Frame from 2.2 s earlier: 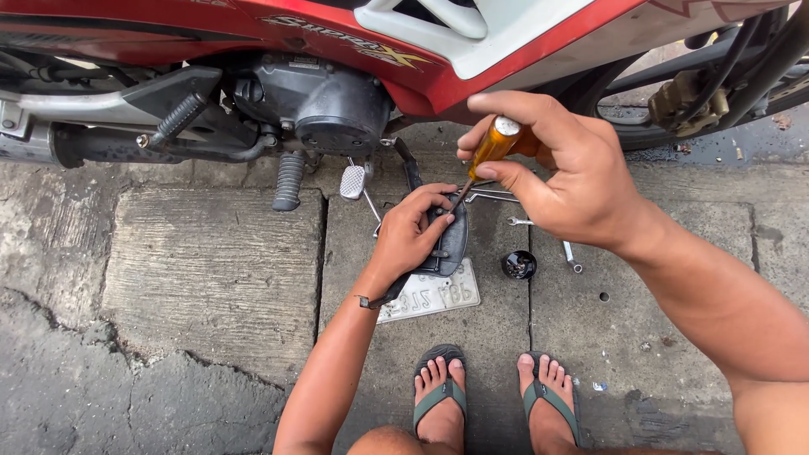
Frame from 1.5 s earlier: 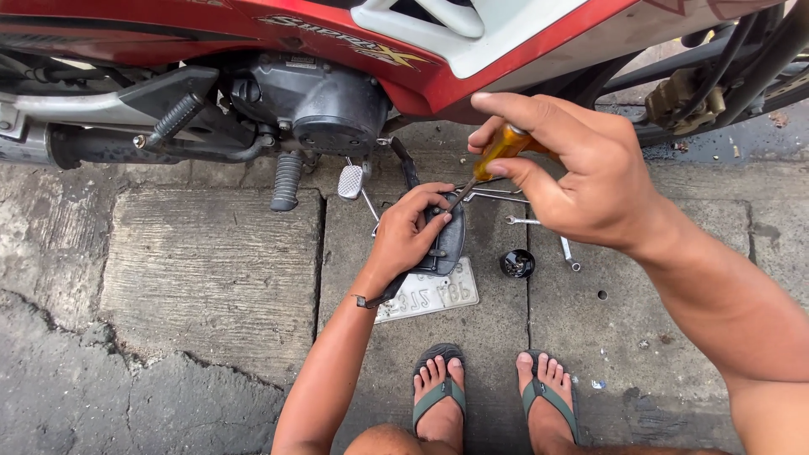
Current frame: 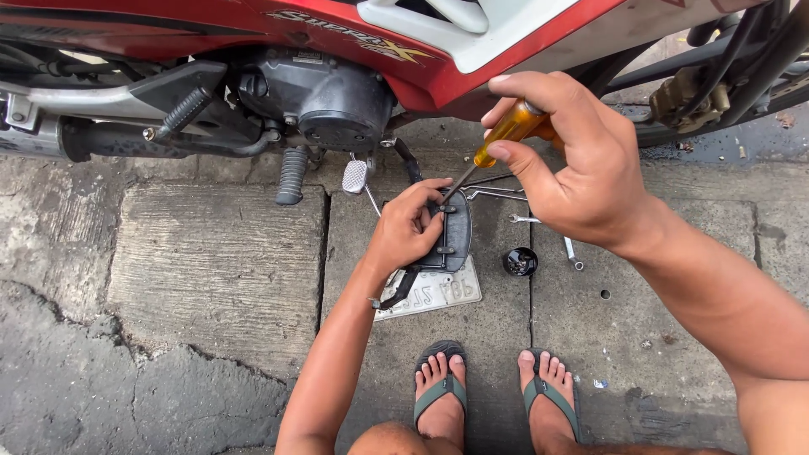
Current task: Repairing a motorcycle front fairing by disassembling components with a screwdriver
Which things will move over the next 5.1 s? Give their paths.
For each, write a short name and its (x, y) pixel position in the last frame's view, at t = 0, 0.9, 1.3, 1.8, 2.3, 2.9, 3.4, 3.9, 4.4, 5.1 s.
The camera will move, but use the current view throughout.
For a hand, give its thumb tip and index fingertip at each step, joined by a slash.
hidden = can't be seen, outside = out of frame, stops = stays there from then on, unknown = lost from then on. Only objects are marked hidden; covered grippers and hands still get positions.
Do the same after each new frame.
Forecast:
amber-handled screwdriver: (489, 153) (483, 159) (480, 163) (482, 166) (487, 162) (490, 159) (491, 159) (472, 149) (485, 152) (493, 158)
right hand: (491, 138)/(498, 89) (491, 144)/(485, 109) (493, 152)/(476, 124) (502, 154)/(481, 145) (513, 146)/(500, 135) (516, 143)/(503, 132) (518, 137)/(489, 151) (486, 124)/(454, 129) (516, 122)/(470, 92) (481, 159)/(479, 122)

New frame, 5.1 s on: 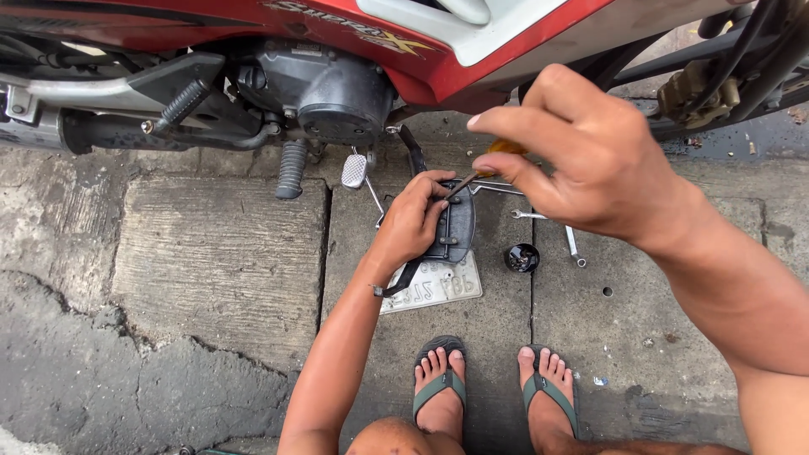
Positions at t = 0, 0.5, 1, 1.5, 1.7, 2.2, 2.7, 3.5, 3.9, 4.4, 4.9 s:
amber-handled screwdriver: (490, 157) (481, 163) (477, 159) (478, 164) (473, 158) (474, 160) (479, 161) (486, 165) (491, 158) (491, 160) (483, 163)
right hand: (479, 157)/(477, 120) (472, 148)/(464, 102) (461, 162)/(458, 98) (474, 142)/(466, 114) (484, 163)/(456, 85) (481, 162)/(456, 100) (493, 152)/(464, 104) (461, 174)/(469, 132) (467, 157)/(489, 123) (475, 160)/(475, 123) (486, 153)/(468, 121)

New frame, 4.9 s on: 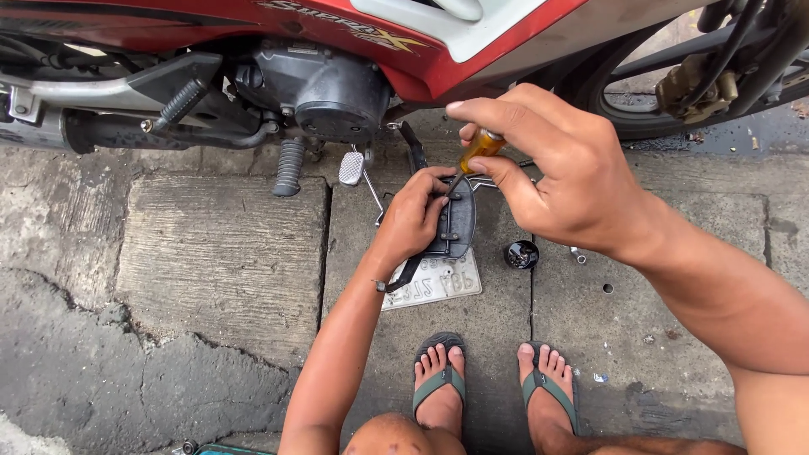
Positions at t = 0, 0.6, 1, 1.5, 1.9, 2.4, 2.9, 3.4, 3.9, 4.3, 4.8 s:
amber-handled screwdriver: (473, 157) (501, 144) (496, 146) (490, 151) (484, 164) (482, 161) (485, 150) (486, 155) (493, 152) (486, 160) (553, 146)
right hand: (477, 147)/(457, 114) (495, 121)/(510, 83) (496, 122)/(506, 88) (500, 134)/(486, 99) (495, 157)/(481, 128) (481, 152)/(469, 125) (489, 131)/(484, 99) (494, 153)/(480, 95) (475, 145)/(513, 112) (480, 166)/(493, 140) (564, 133)/(589, 111)

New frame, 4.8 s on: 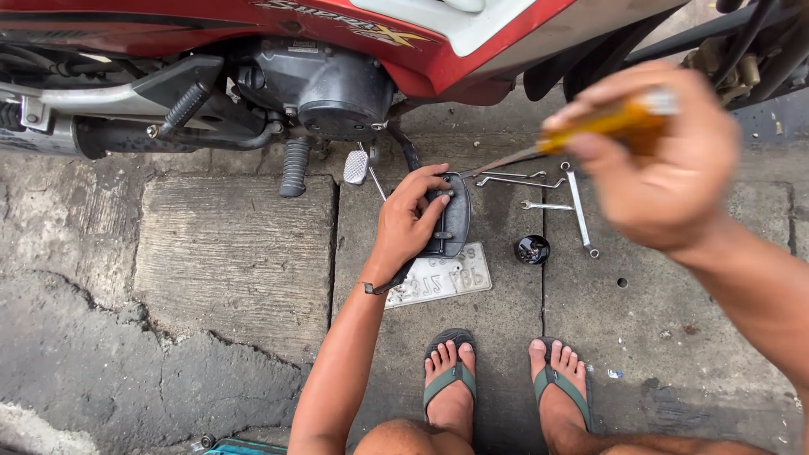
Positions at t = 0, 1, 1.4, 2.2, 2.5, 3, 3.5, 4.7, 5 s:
amber-handled screwdriver: (556, 143) (532, 203) (531, 227) (595, 233) (592, 242) (577, 268) (574, 269) (583, 193) (583, 196)
black perforated plastic carrier rack with metal brackets: (444, 224) (472, 216) (465, 216) (501, 226) (496, 253) (463, 253) (454, 247) (477, 187) (481, 189)
left hand: (443, 197)/(447, 192) (467, 190)/(481, 183) (394, 219)/(404, 212) (410, 241)/(401, 241) (425, 245)/(424, 253) (383, 239)/(387, 256) (376, 237)/(378, 254) (410, 198)/(403, 176) (420, 200)/(408, 184)
right hand: (568, 129)/(594, 106) (502, 203)/(509, 221) (493, 215)/(497, 215) (576, 218)/(577, 212) (574, 227)/(571, 221) (552, 242)/(545, 241) (540, 246)/(539, 234) (539, 175)/(555, 168) (539, 193)/(549, 189)

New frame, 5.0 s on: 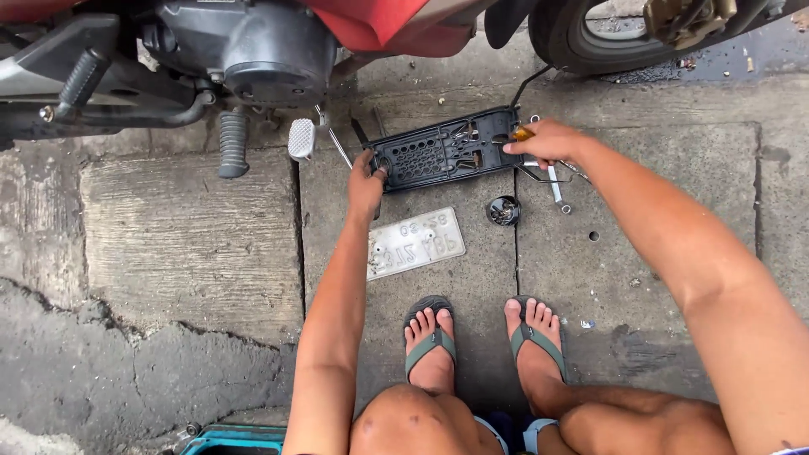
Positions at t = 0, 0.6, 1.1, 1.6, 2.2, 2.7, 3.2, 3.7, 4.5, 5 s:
amber-handled screwdriver: (550, 150) (557, 185) (692, 185) (788, 71) (556, 102) (564, 98) (564, 112) (589, 110) (651, 98) (688, 107)
black perforated plastic carrier rack with metal brackets: (445, 150) (445, 149) (445, 149) (445, 149) (445, 149) (445, 149) (445, 149) (453, 150) (474, 195) (616, 269)
left hand: (382, 167)/(369, 150) (420, 202)/(418, 166) (569, 208)/(562, 176) (415, 215)/(397, 192) (419, 212)/(406, 178) (437, 197)/(423, 173) (432, 208)/(416, 166) (445, 186)/(451, 117) (439, 242)/(464, 138) (508, 298)/(543, 159)
right hand: (505, 151)/(516, 145) (583, 203)/(587, 180) (719, 181)/(734, 147) outside (559, 104)/(565, 86) (569, 90)/(589, 78) (583, 82)/(594, 98) (625, 79)/(619, 87) (712, 64)/(699, 100) (745, 82)/(754, 123)

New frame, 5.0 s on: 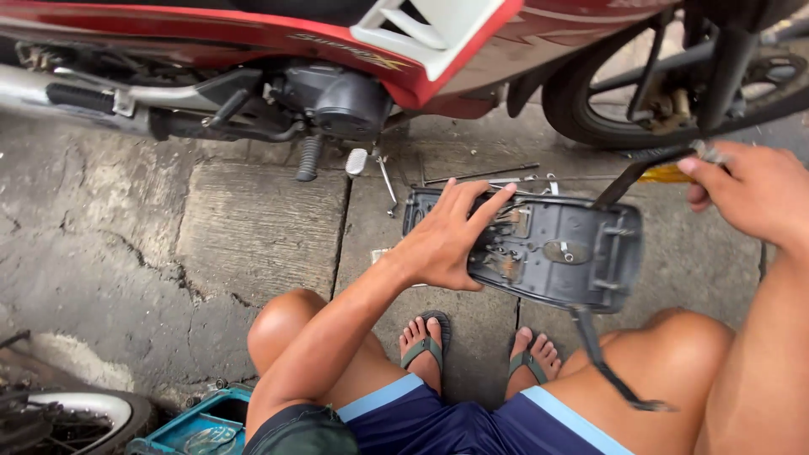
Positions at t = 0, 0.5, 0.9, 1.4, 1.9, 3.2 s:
amber-handled screwdriver: (645, 174) (624, 174) (599, 181) (501, 221) hidden (364, 253)
black perforated plastic carrier rack with metal brackets: (518, 243) (395, 379) (193, 217) (259, 167) (269, 186) (228, 89)
left hand: (484, 290)/(509, 187) (415, 316)/(460, 220) (306, 237)/(340, 136) (313, 155)/(329, 138) (305, 132)/(317, 138) (304, 91)/(323, 57)
right hand: (688, 161)/(699, 194) (659, 161)/(658, 179) (639, 166)/(639, 189) (507, 213)/(514, 216) (486, 258)/(480, 257) (419, 225)/(434, 160)

